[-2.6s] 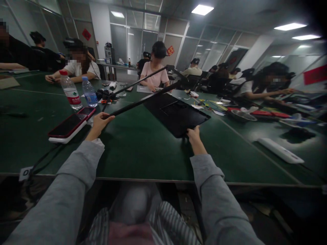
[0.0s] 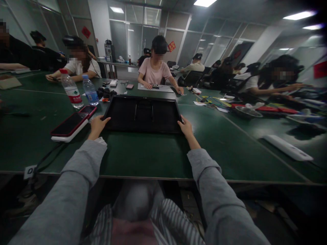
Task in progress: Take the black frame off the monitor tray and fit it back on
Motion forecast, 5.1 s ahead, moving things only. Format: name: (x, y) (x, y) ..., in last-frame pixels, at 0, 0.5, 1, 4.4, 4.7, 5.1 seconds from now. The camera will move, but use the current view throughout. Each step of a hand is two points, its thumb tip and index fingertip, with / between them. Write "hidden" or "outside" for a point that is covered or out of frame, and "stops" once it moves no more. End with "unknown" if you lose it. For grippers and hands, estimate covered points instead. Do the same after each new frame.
black rectangular bezel frame: (143, 114) (144, 117) (145, 118) (166, 100) (154, 109) (145, 116)
black plastic monitor tray: (144, 114) (144, 117) (146, 119) (229, 124) stops
left hand: (109, 118)/(105, 117) (108, 116)/(106, 119) (109, 120)/(106, 121) (113, 114)/(105, 106) (113, 114)/(113, 112) (110, 118)/(109, 118)
right hand: (177, 121)/(180, 115) (179, 124)/(181, 116) (183, 123)/(183, 116) (203, 117)/(212, 109) (189, 119)/(195, 115) (182, 126)/(182, 122)

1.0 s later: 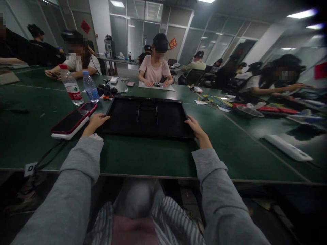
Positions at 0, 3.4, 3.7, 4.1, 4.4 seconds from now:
black rectangular bezel frame: (147, 116) (168, 98) (156, 107) (147, 115) (146, 117)
black plastic monitor tray: (147, 117) (232, 123) stops
left hand: (110, 118)/(107, 119) (115, 111)/(106, 104) (114, 111)/(114, 110) (111, 115)/(110, 115) (112, 117)/(111, 117)
right hand: (184, 122)/(184, 115) (205, 115)/(214, 108) (191, 118)/(197, 114) (184, 125)/(184, 121) (184, 126)/(183, 122)

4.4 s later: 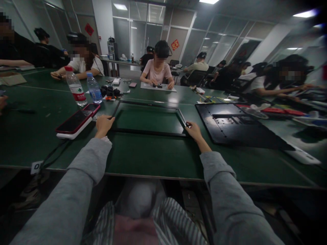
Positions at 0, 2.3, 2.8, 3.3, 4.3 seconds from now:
black rectangular bezel frame: (148, 118) (139, 64) (142, 62) (145, 82) (149, 110)
black plastic monitor tray: (234, 124) hidden hidden (156, 114) (150, 112)
left hand: (115, 118)/(113, 118) (116, 108)/(113, 113) (117, 108)/(113, 111) unknown

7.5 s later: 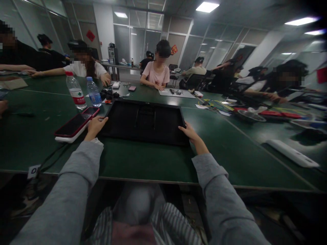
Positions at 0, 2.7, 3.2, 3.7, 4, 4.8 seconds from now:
black rectangular bezel frame: (145, 122) hidden (235, 127) (206, 112) (183, 100) (144, 115)
black plastic monitor tray: (146, 122) hidden (235, 127) stops

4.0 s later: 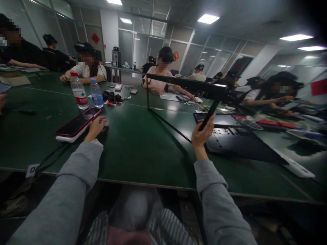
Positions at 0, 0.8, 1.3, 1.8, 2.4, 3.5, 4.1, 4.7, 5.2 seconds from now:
black rectangular bezel frame: (184, 105) (145, 118) (145, 124) (145, 125) (146, 123) (148, 100) (144, 80) (153, 90) (153, 116)
black plastic monitor tray: (235, 136) (235, 136) (235, 136) (235, 136) (235, 136) (235, 136) (191, 125) (161, 118) (145, 121)
left hand: (106, 120)/(106, 117) (109, 121)/(108, 119) (111, 124)/(109, 123) (115, 122)/(113, 120) (126, 135)/(120, 132) (121, 120)/(117, 121) (116, 114)/(112, 117) (119, 119)/(115, 117) (123, 127)/(119, 123)
right hand: (201, 124)/(211, 113) (180, 130)/(180, 130) (179, 133)/(180, 132) (180, 133)/(179, 130) (180, 133)/(180, 128) (242, 137)/(259, 139) unknown

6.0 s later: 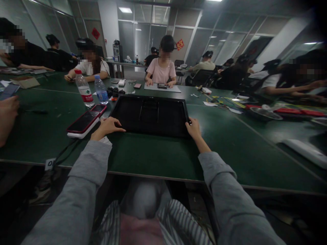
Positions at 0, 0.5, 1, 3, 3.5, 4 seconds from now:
left hand: (125, 129)/(120, 127) (113, 118)/(110, 116) stops

